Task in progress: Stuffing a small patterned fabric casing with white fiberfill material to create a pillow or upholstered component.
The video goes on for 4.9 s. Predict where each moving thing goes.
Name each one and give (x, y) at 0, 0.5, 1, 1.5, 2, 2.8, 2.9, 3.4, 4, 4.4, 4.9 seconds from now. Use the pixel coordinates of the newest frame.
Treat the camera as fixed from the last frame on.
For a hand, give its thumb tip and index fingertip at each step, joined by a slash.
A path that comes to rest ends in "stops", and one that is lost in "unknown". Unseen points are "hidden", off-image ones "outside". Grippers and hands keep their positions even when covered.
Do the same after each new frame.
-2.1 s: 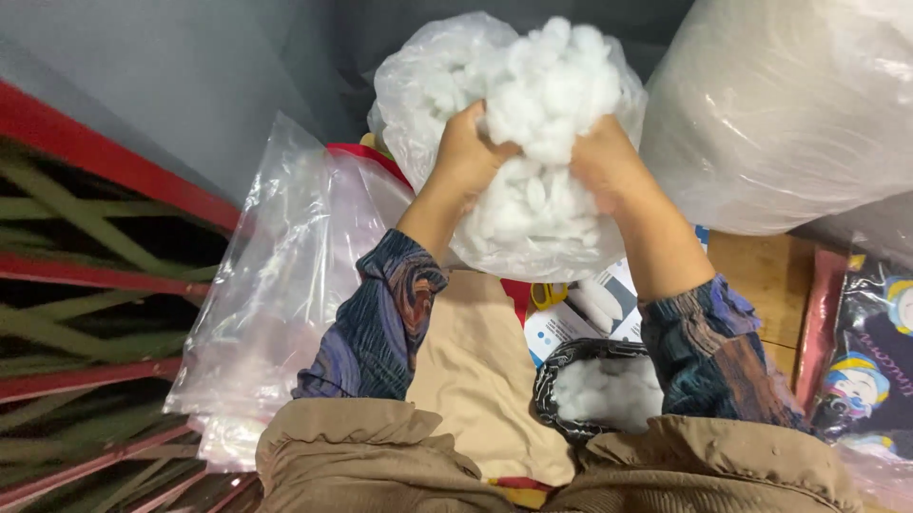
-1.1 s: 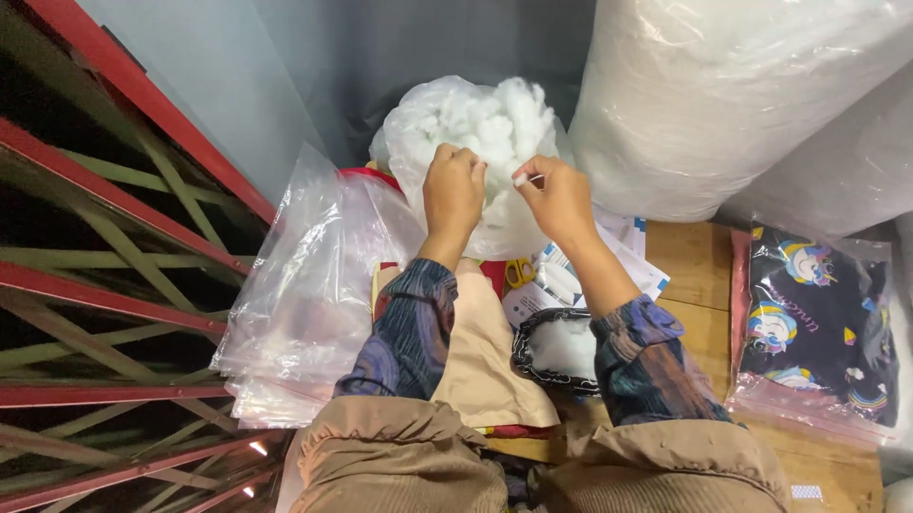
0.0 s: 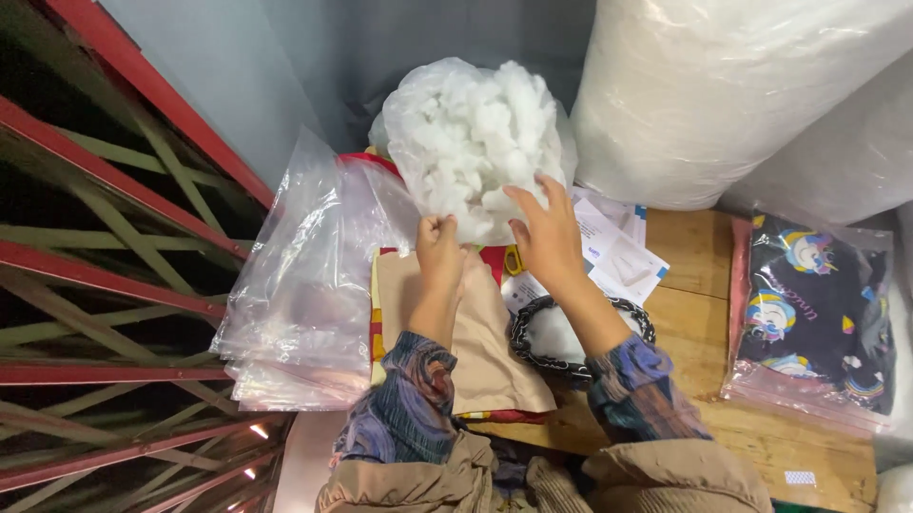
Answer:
black-and-white patterned fabric casing: (559, 339) (559, 339) (559, 339) (559, 339) (559, 339) (559, 339) (559, 339) (559, 339) (559, 339) (577, 355) (575, 344)
small tuft of white fiberfill: hidden (476, 217) (442, 195) (475, 204) (591, 312) (597, 336) (600, 337) (596, 333) (597, 333) (593, 334) (587, 340)
left hand: (452, 217)/(449, 218) (452, 210)/(449, 208) (416, 194)/(409, 194) (480, 212)/(474, 197) (570, 330)/(566, 307) (573, 347)/(583, 329) (569, 345)/(579, 331) (562, 313)/(565, 314) (569, 340)/(572, 311) (554, 348)/(566, 337) (544, 338)/(556, 316)
right hand: (515, 223)/(508, 186) (501, 236)/(496, 223) (464, 195)/(463, 175) (494, 216)/(485, 202) (627, 334)/(622, 304) (626, 345)/(621, 331) (635, 345)/(629, 332) (654, 358)/(634, 326) (637, 353)/(622, 316) (622, 344)/(619, 306) (632, 338)/(616, 327)

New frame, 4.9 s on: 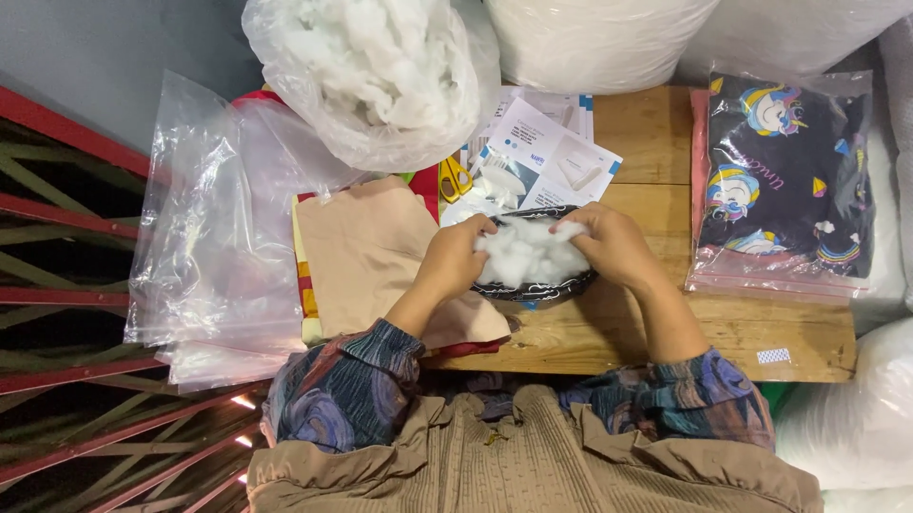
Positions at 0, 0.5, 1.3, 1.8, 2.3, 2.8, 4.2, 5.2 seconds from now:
left hand: (482, 258)/(492, 232) (491, 262)/(498, 250) (496, 261)/(506, 245) (478, 246)/(481, 242) (499, 247)/(512, 209) (492, 262)/(493, 269) (526, 301)/(530, 256) (499, 259)/(504, 247)
right hand: (577, 240)/(560, 231) (552, 267)/(541, 227) (544, 275)/(523, 252) (562, 264)/(554, 252) (557, 258)/(552, 215) (546, 273)/(532, 237) (564, 260)/(556, 247) (562, 244)/(563, 230)

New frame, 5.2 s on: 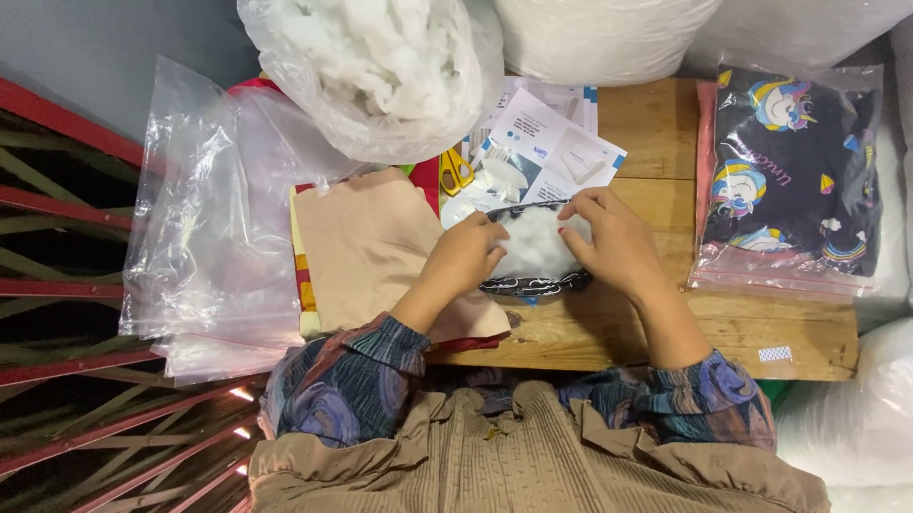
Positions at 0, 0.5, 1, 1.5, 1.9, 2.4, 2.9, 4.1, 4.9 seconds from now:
black-and-white patterned fabric casing: (532, 251) (532, 248) (532, 248) (552, 251) (534, 249) stops
left hand: (499, 252)/(505, 240) (503, 257)/(506, 245) (499, 267)/(508, 240) (534, 265)/(541, 223) (540, 294)/(541, 253) (555, 282)/(559, 234) (558, 301)/(553, 250) (473, 252)/(479, 240) (498, 261)/(504, 250)
right hand: (564, 237)/(566, 222) (542, 267)/(538, 261) (537, 265)/(533, 259) (604, 241)/(599, 221) (559, 254)/(552, 246) (602, 244)/(600, 229) (610, 226)/(607, 218) (532, 265)/(520, 249) (565, 263)/(542, 247)

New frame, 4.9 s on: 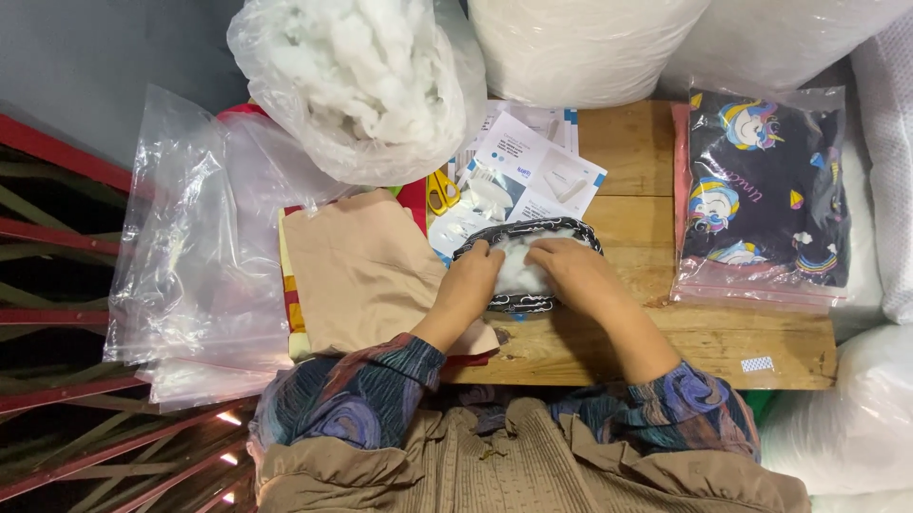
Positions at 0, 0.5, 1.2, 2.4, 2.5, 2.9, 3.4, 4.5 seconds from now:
left hand: (486, 276)/(492, 265) (491, 274)/(495, 274) (492, 276)/(497, 252) (502, 280)/(503, 256) (502, 280)/(505, 257) (494, 268)/(495, 254) (504, 275)/(507, 266) (546, 307)/(531, 267)
right hand: (552, 276)/(529, 261) (516, 283)/(505, 247) (522, 283)/(514, 259) (563, 286)/(555, 253) (555, 277)/(545, 255) (565, 270)/(550, 249) (539, 274)/(534, 270) (562, 274)/(550, 259)

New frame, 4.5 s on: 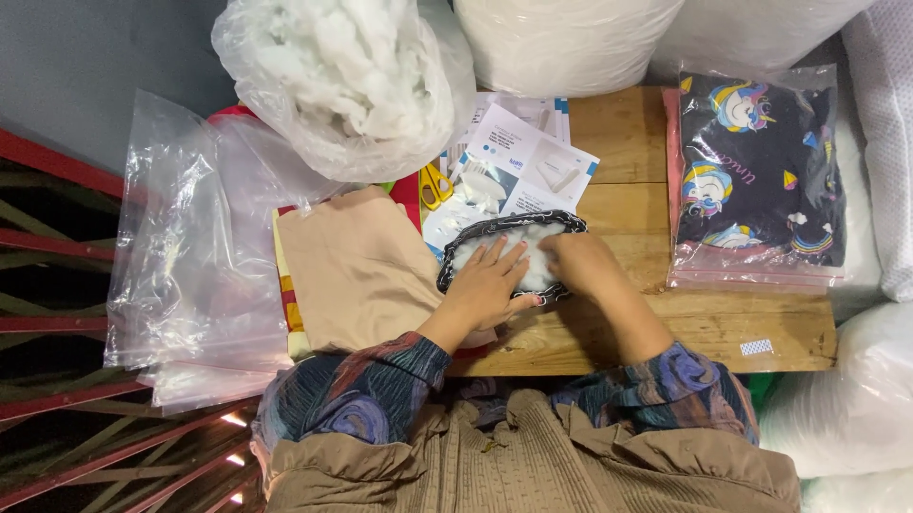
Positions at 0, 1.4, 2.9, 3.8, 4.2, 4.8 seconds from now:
left hand: (540, 300)/(524, 261) (452, 252)/(458, 241) (480, 267)/(484, 264) (505, 291)/(497, 262) (498, 280)/(497, 253) (533, 296)/(532, 255)
right hand: (555, 267)/(543, 252) (507, 281)/(492, 262) (543, 275)/(534, 270) (534, 276)/(521, 254) (547, 280)/(541, 244) (583, 238)/(577, 228)

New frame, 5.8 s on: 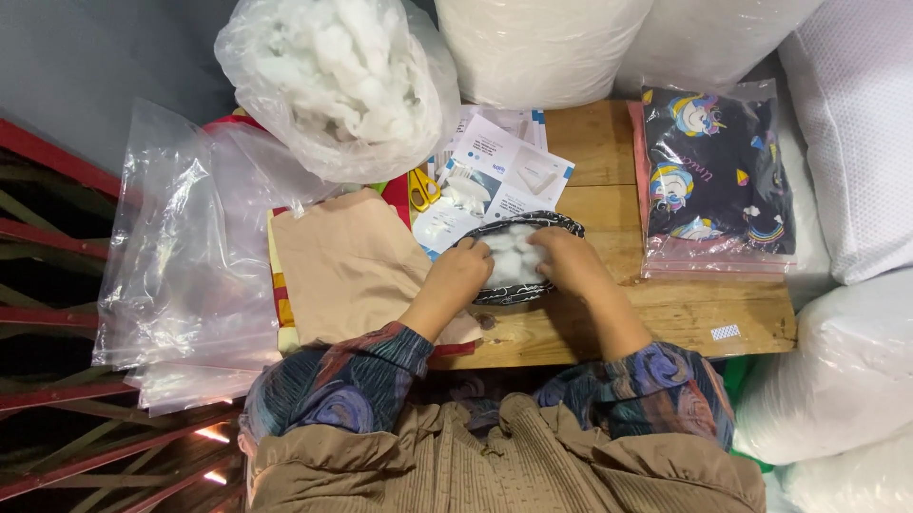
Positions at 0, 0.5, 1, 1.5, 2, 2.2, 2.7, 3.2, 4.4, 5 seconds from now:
left hand: (476, 267)/(483, 266) (464, 275)/(475, 259) (471, 267)/(473, 247) (483, 276)/(480, 247) (477, 272)/(476, 260) (473, 273)/(477, 258) (488, 274)/(485, 250) (470, 269)/(473, 264) (463, 266)/(468, 257) (488, 283)/(495, 253)
right hand: (545, 269)/(532, 244) (527, 273)/(514, 259) (509, 262)/(496, 245) (467, 290)/(449, 245) (518, 264)/(505, 244) (517, 254)/(503, 243) (517, 268)/(509, 238) (528, 265)/(521, 243) (514, 267)/(502, 250) (530, 282)/(514, 242)

